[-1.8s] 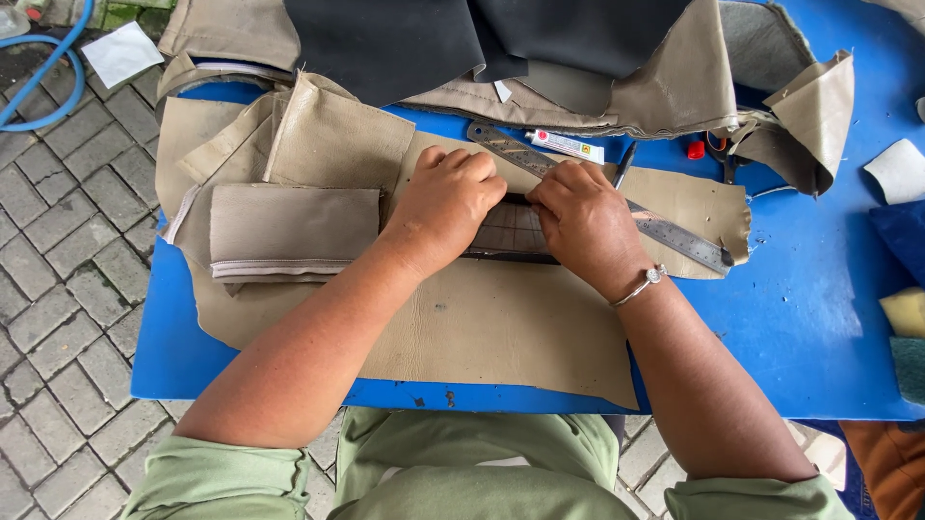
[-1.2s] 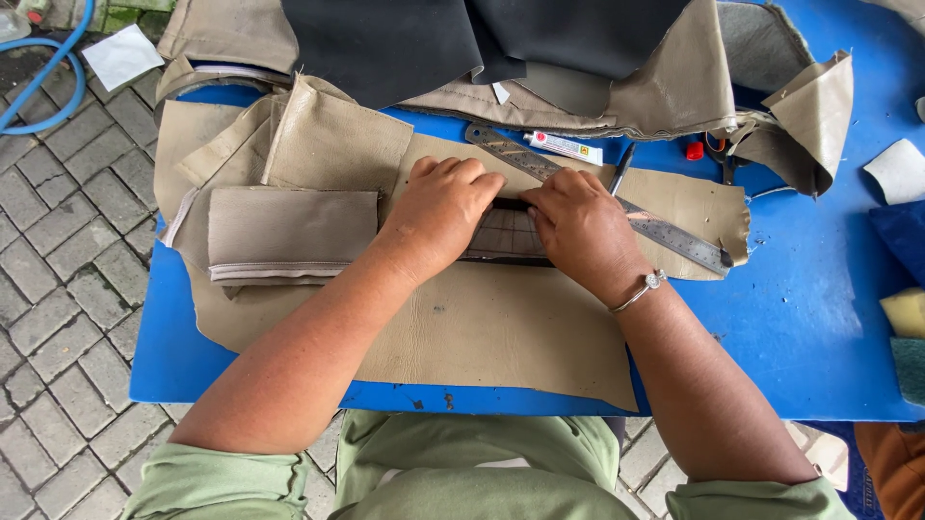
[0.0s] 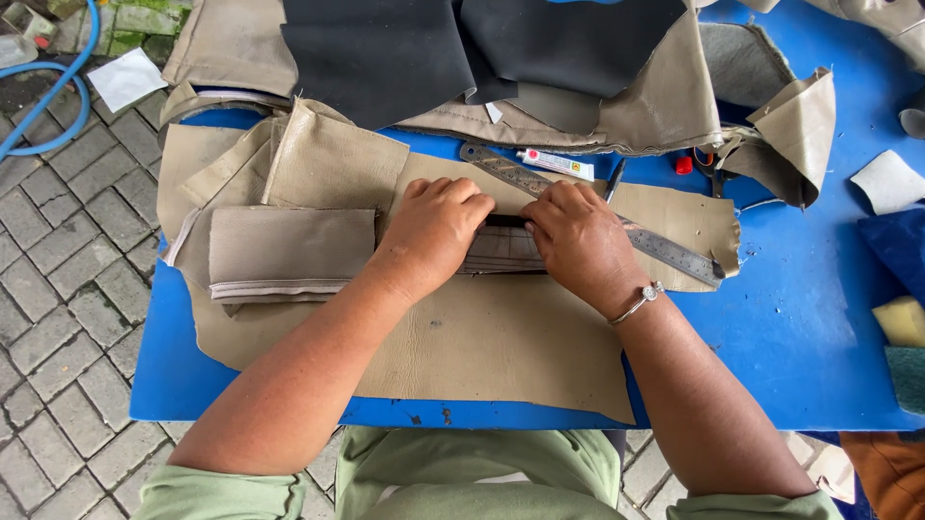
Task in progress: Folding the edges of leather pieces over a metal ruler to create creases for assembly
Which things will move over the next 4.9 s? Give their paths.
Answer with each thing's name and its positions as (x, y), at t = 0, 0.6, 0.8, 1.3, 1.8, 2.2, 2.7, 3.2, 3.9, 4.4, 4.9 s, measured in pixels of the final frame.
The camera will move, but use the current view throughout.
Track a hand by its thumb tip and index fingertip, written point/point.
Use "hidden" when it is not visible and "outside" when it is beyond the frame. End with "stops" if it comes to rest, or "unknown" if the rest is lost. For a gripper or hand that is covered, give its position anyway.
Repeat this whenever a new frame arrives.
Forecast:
left hand: (472, 221)/(482, 218) (477, 235)/(478, 236) (476, 231)/(481, 229) (476, 218)/(484, 220) (473, 223)/(481, 230) (473, 226)/(483, 230) (469, 231)/(479, 238) (470, 234)/(476, 236) (474, 222)/(478, 224) (470, 238)/(477, 238) (463, 233)/(471, 232)
right hand: (526, 223)/(525, 216) (530, 239)/(531, 232) (527, 232)/(524, 218) (526, 227)/(530, 216) (529, 234)/(531, 231) (531, 237)/(526, 227) (528, 244)/(526, 232) (525, 245)/(526, 238) (528, 234)/(530, 223) (531, 239)/(532, 236) (529, 239)/(530, 231)

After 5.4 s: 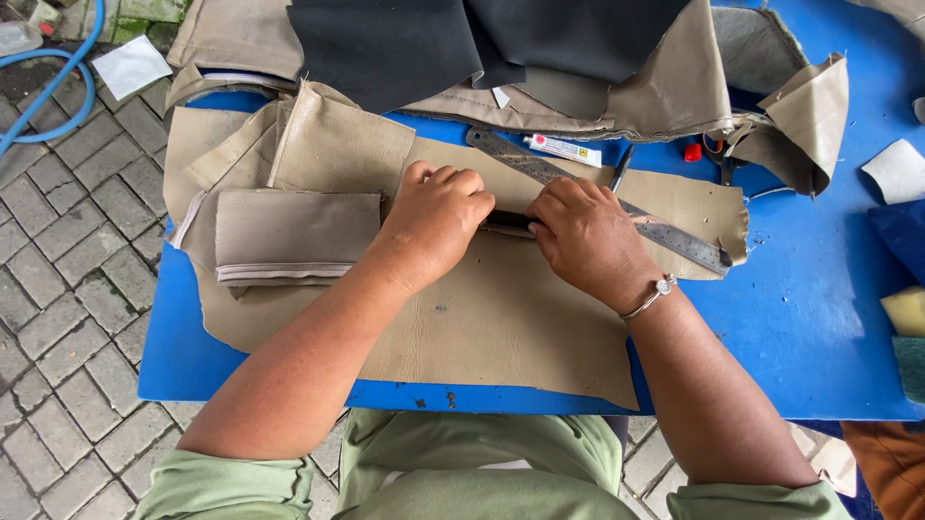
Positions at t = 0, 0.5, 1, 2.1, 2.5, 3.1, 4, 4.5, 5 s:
black leather piece with white lined pattern backing: (507, 222) (508, 226) (508, 230) (511, 226) (512, 220) (513, 188) (510, 190) (512, 191) (529, 190)
left hand: (469, 214)/(477, 219) (473, 225)/(481, 221) (477, 230)/(482, 221) (480, 228)/(485, 221) (486, 216)/(493, 214) (486, 239)/(494, 226) (490, 259)/(501, 229) (463, 221)/(465, 199) (472, 229)/(463, 210)
right hand: (532, 229)/(537, 216) (532, 237)/(533, 220) (529, 239)/(531, 222) (527, 233)/(529, 219) (530, 219)/(531, 209) (525, 237)/(523, 229) (524, 275)/(527, 235) (529, 249)/(537, 245) (559, 248)/(563, 253)

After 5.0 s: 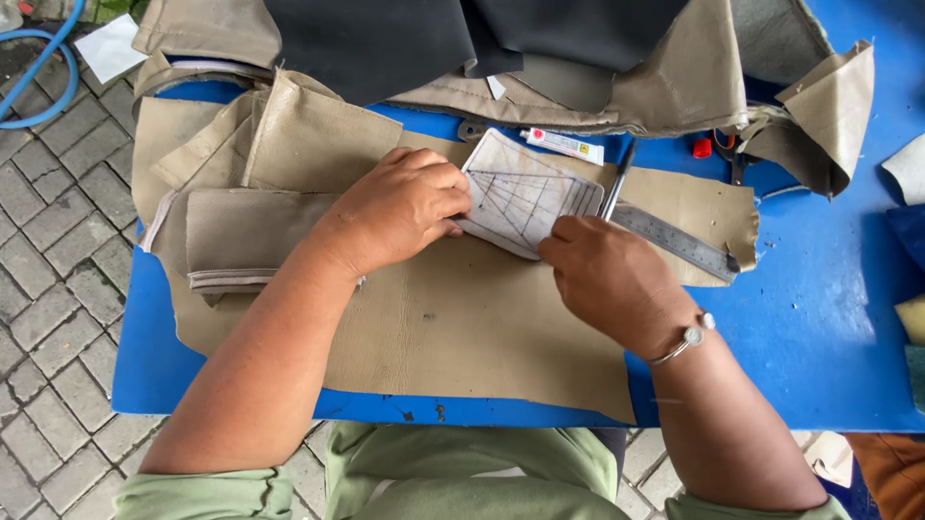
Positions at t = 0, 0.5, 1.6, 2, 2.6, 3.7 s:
black leather piece with white lined pattern backing: (523, 195) (506, 204) stops
left hand: (462, 236)/(452, 216) (448, 244)/(446, 237) (456, 247)/(457, 247) (437, 244)/(447, 237) (452, 234)/(429, 214) (456, 246)/(474, 201)
right hand: (555, 259)/(559, 264) (533, 264)/(538, 269) (537, 258)/(534, 256) (523, 270)/(485, 243) (526, 274)/(471, 239) (537, 269)/(487, 251)

